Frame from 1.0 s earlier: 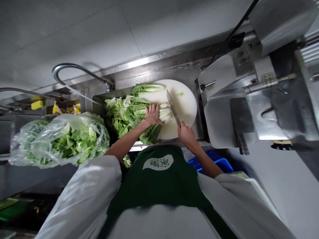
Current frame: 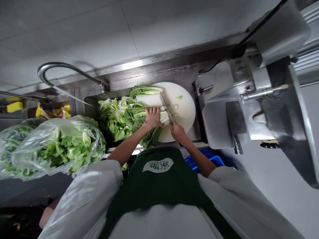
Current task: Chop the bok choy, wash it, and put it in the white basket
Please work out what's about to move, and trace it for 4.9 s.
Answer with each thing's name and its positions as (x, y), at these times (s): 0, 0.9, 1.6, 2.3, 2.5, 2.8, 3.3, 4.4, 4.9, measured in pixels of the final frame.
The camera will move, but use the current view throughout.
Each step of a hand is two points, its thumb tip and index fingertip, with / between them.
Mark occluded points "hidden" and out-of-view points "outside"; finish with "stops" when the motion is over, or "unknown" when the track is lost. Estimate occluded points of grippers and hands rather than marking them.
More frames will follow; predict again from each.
steel cleaver with black handle: (166, 108) (180, 114) (154, 112) (165, 126) (165, 126) (165, 126) (183, 121) (199, 121) (198, 122)
bunch of bok choy: (148, 121) (157, 125) (159, 125) (160, 126) (160, 125) (156, 121) (166, 117) (128, 123) (118, 121)
left hand: (164, 125)/(158, 108) (149, 108)/(146, 107) (148, 114)/(146, 113) (171, 142)/(157, 124) (167, 142)/(161, 128) (145, 133)/(139, 122) (138, 112)/(133, 108) (165, 126)/(153, 114) (153, 129)/(153, 123)
right hand: (172, 126)/(172, 126) (186, 136)/(186, 136) (162, 126)/(163, 126) (176, 142)/(176, 141) (176, 141)/(177, 141) (176, 141)/(178, 141) (190, 142)/(191, 143) (199, 140)/(198, 142) (195, 141)/(196, 145)

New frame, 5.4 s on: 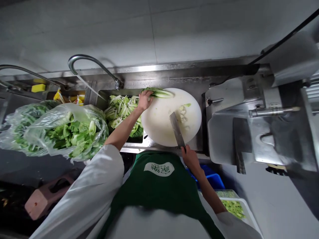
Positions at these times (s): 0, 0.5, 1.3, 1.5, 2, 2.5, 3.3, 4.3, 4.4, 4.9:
steel cleaver with black handle: (177, 131) (172, 124) (162, 113) (154, 118) (178, 118) (200, 116) (195, 133) (124, 153) (133, 148) (161, 116)
single head of bok choy: (158, 94) (155, 117) (152, 120) (155, 119) (159, 114) (127, 117) hidden hidden hidden hidden
bok choy stem trimmings: (184, 115) (184, 115) (184, 115) (184, 115) (184, 115) (184, 115) (171, 125) (69, 176) hidden hidden
left hand: (151, 99)/(152, 93) (163, 119)/(161, 112) (147, 118)/(147, 114) (152, 123)/(149, 116) (154, 117)/(151, 110) (134, 117)/(127, 110) (177, 127)/(177, 118) (77, 170)/(77, 168) (69, 167)/(71, 164) (95, 132)/(95, 128)

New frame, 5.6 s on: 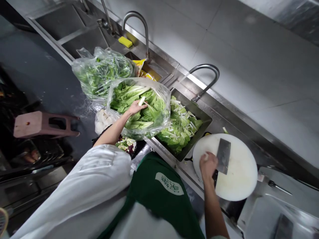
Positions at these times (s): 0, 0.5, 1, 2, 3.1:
large bunch of bok choy: (139, 111) (110, 122) (139, 118) (144, 121) (63, 143)
left hand: (146, 106)/(144, 104) (98, 112)/(102, 116) (147, 113)/(145, 113) (154, 116)/(153, 118) (60, 131)/(61, 132)
right hand: (203, 155)/(204, 152) (150, 111)/(153, 110) (151, 112)/(153, 111) (149, 108)/(152, 111) (116, 144)/(116, 143)

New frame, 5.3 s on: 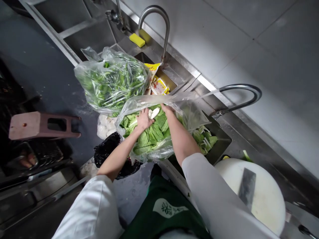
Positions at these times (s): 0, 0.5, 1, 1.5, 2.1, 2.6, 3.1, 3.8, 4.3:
steel cleaver with black handle: (247, 189) (247, 189) (247, 189) (247, 189) (247, 189) (247, 189) (252, 188) (284, 229) (275, 224)
large bunch of bok choy: (152, 127) (146, 125) (150, 123) (151, 132) (198, 172) (239, 201) (238, 197) (245, 205) (269, 218)
left hand: (153, 120)/(149, 111) (141, 121)/(136, 110) (144, 108)/(145, 109) (150, 123)/(147, 108) (217, 190)/(220, 137) (288, 236)/(265, 202) (255, 213)/(255, 190) (258, 222)/(263, 206) (283, 221)/(280, 211)

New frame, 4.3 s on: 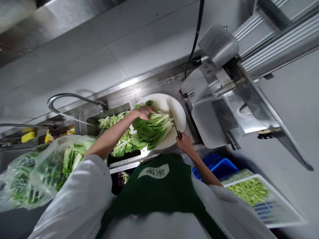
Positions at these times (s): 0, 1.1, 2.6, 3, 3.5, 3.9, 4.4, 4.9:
steel cleaver with black handle: (172, 118) (175, 121) hidden (171, 117) (170, 113) (169, 116) (165, 109) (166, 110)
left hand: (152, 121)/(156, 114) (162, 135)/(168, 123) (165, 140)/(161, 118) (162, 131)/(160, 111) (162, 129)/(158, 111) (162, 129)/(158, 112) (162, 129)/(159, 112) (148, 108)/(148, 104)

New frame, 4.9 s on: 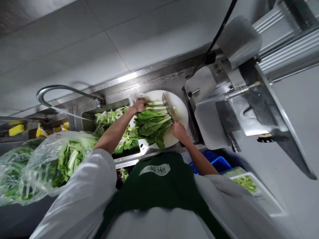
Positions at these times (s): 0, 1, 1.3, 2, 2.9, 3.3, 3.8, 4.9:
large bunch of bok choy: (152, 121) (153, 120) (153, 120) (153, 120) (151, 123) (150, 124) (145, 128) (149, 123)
pale yellow-green bok choy leaf: (154, 104) (150, 99) (111, 122) hidden hidden hidden hidden hidden
left hand: (149, 106)/(149, 102) (143, 97)/(140, 98) (106, 125)/(103, 126) unknown

